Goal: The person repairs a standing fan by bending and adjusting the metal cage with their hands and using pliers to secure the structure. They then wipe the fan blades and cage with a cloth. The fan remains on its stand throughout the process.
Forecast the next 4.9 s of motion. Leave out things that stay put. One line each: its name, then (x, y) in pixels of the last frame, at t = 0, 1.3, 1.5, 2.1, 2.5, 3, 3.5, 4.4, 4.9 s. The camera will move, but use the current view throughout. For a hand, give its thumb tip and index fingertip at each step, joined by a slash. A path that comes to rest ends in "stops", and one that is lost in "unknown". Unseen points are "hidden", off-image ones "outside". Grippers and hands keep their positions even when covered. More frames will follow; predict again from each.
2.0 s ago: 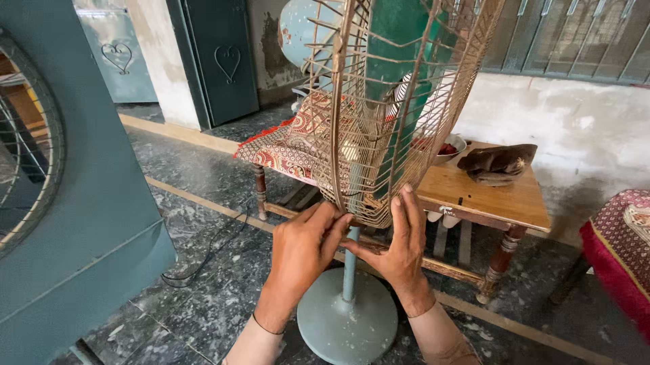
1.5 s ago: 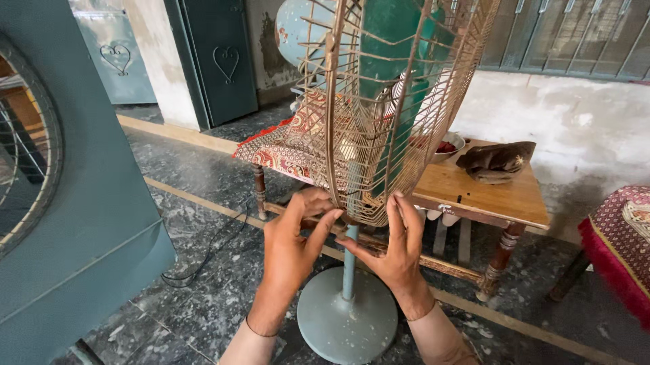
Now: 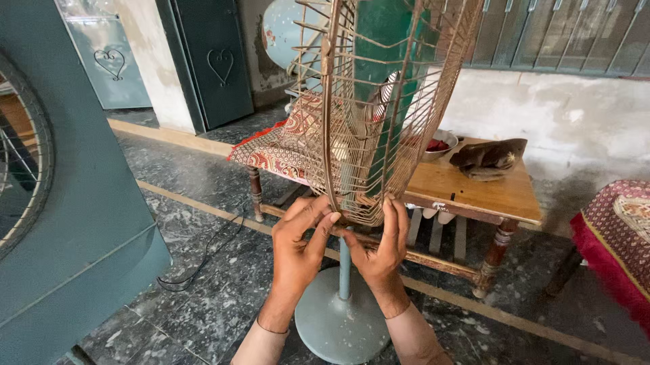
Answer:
standing fan with green blades and wire cage: (376, 106) (365, 106) (357, 105) (355, 90) (350, 59) outside outside outside outside
left hand: (335, 218)/(333, 195) (323, 213)/(317, 194) (304, 209)/(297, 190) (274, 202)/(264, 184) (255, 192)/(246, 178) (204, 161)/(186, 147) outside outside outside
right hand: (343, 230)/(390, 199) (335, 227)/(372, 199) (329, 232)/(354, 200) (316, 193)/(305, 168) (288, 145)/(270, 102) (247, 47)/outside outside outside outside

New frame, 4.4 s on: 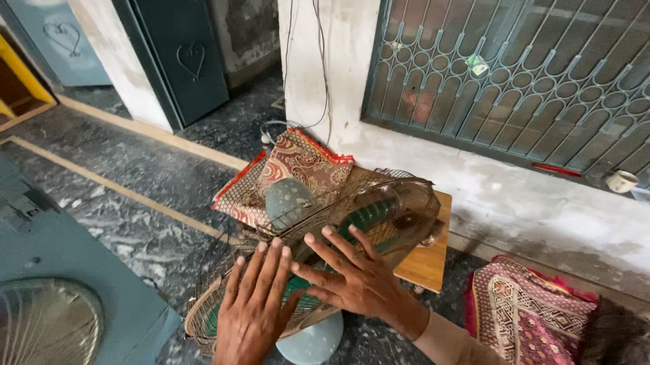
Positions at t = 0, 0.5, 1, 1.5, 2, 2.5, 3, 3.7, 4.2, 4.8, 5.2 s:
standing fan with green blades and wire cage: (320, 253) (306, 260) (306, 268) (301, 276) (299, 276) (297, 283) (300, 296) (296, 303) stops
left hand: (302, 295)/(285, 250) (336, 277)/(324, 218) (350, 268)/(336, 213) (355, 269)/(345, 207) (379, 240)/(361, 185) (390, 226)/(363, 179) (408, 223)/(383, 183) (453, 175)/(442, 144) (448, 170)/(438, 143) (424, 191)/(417, 171) (414, 201)/(405, 182)
right hand: (308, 299)/(297, 267) (340, 270)/(341, 210) (347, 272)/(355, 198) (357, 258)/(363, 197) (376, 241)/(370, 194) (385, 224)/(369, 183) (400, 219)/(389, 172) (446, 173)/(443, 136) (449, 161)/(447, 136) (420, 194)/(419, 176) (406, 198)/(405, 185)

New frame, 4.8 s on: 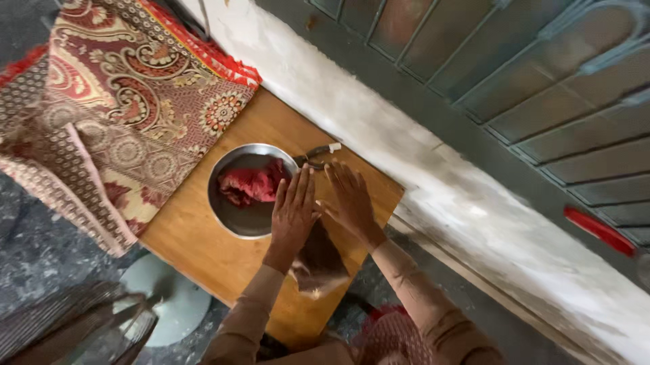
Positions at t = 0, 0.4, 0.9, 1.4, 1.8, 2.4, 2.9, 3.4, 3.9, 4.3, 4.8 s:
pliers with dark handles: (315, 156) (315, 156) (315, 156) (313, 173) (323, 191) (185, 306) outside outside outside outside outside
left hand: (321, 206)/(310, 169) (317, 200)/(307, 165) (310, 198)/(304, 166) (313, 202)/(306, 167) (315, 227)/(300, 179) (146, 355)/outside unknown
right hand: (319, 202)/(328, 166) (313, 184)/(318, 159) (306, 176)/(307, 156) (310, 191)/(326, 172) (323, 218)/(338, 193) (176, 355)/(193, 279) outside outside outside outside outside

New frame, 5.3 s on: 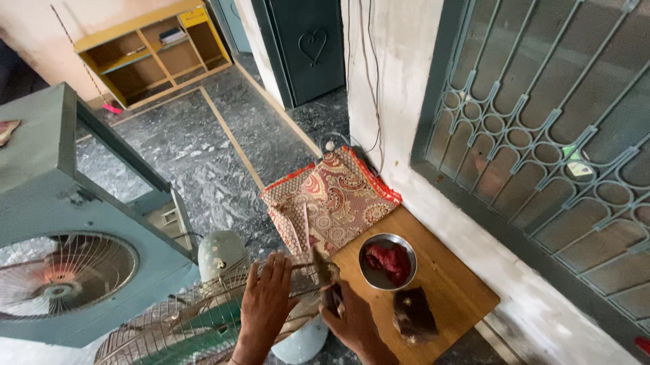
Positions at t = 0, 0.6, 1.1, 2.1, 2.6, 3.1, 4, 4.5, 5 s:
standing fan with green blades and wire cage: (223, 314) (218, 322) (222, 325) (231, 313) (233, 312) (237, 297) (238, 307) stops
pliers with dark handles: (327, 284) (321, 284) (327, 283) (281, 295) (241, 314) (211, 313) (188, 326) (178, 332) (189, 326)
left hand: (297, 301)/(286, 257) (300, 297)/(288, 256) (302, 298)/(290, 259) (260, 310)/(223, 256) (209, 335)/(149, 284) (194, 333)/(141, 286) (192, 331)/(152, 287) (191, 331)/(149, 291) (191, 333)/(143, 290)
right hand: (322, 309)/(331, 289) (324, 308)/(330, 288) (324, 307)/(331, 292) (276, 323)/(289, 302) (234, 343)/(250, 318) (212, 343)/(225, 306) (183, 357)/(200, 322) (174, 360)/(190, 327) (188, 359)/(205, 324)

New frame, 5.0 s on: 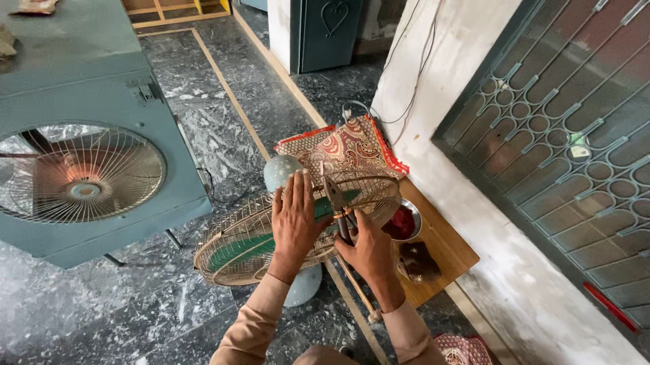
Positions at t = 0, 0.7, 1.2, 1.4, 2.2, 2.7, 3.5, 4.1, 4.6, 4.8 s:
standing fan with green blades and wire cage: (298, 228) (293, 232) (285, 246) (283, 251) (278, 267) (276, 268) (272, 263) (266, 239) (269, 231) (265, 230)
pliers with dark handles: (339, 210) (306, 228) (271, 251) (263, 258) (257, 274) (251, 277) (256, 264) (229, 251) (225, 244) (220, 249)
left hand: (334, 218)/(306, 172) (289, 242)/(247, 195) (263, 259)/(211, 221) (261, 262)/(209, 230) (268, 261)/(225, 244) (268, 259)/(227, 242) (262, 266)/(216, 245) (237, 255)/(201, 223) (228, 251)/(202, 210) (224, 253)/(200, 212)
right hand: (338, 236)/(355, 209) (308, 252)/(325, 223) (276, 269)/(289, 243) (270, 275)/(278, 251) (265, 286)/(268, 272) (259, 284)/(260, 271) (265, 277)/(265, 265) (235, 265)/(238, 249) (229, 267)/(236, 248) (220, 269)/(227, 252)

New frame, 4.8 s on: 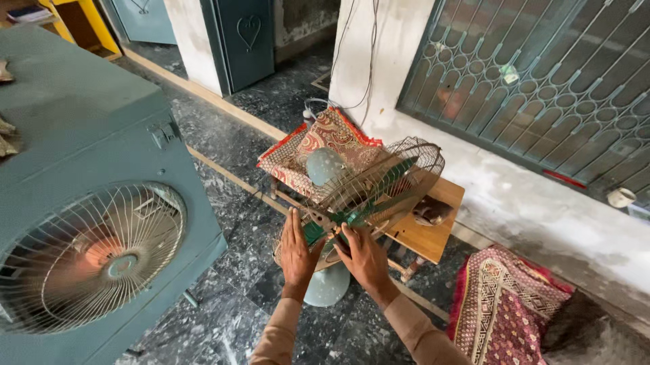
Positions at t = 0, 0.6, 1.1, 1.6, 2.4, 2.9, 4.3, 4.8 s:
standing fan with green blades and wire cage: (355, 201) (358, 193) (348, 207) (335, 225) (336, 263) (335, 260) (336, 265) (340, 264)
pliers with dark handles: (332, 228) (334, 227) (310, 249) (303, 260) (306, 283) (303, 292) (329, 295) (329, 297)
left hand: (323, 239)/(294, 211) (323, 238)/(292, 208) (309, 262)/(277, 227) (310, 264)/(275, 238) (318, 268)/(286, 255) (320, 266)/(291, 253) (317, 275)/(289, 265) (317, 275)/(295, 264)
right hand: (337, 247)/(345, 224) (338, 242)/(347, 221) (316, 261)/(319, 243) (311, 272)/(311, 260) (316, 289)/(313, 289) (312, 295)/(305, 296) (333, 301)/(336, 296) (330, 303)/(337, 297)

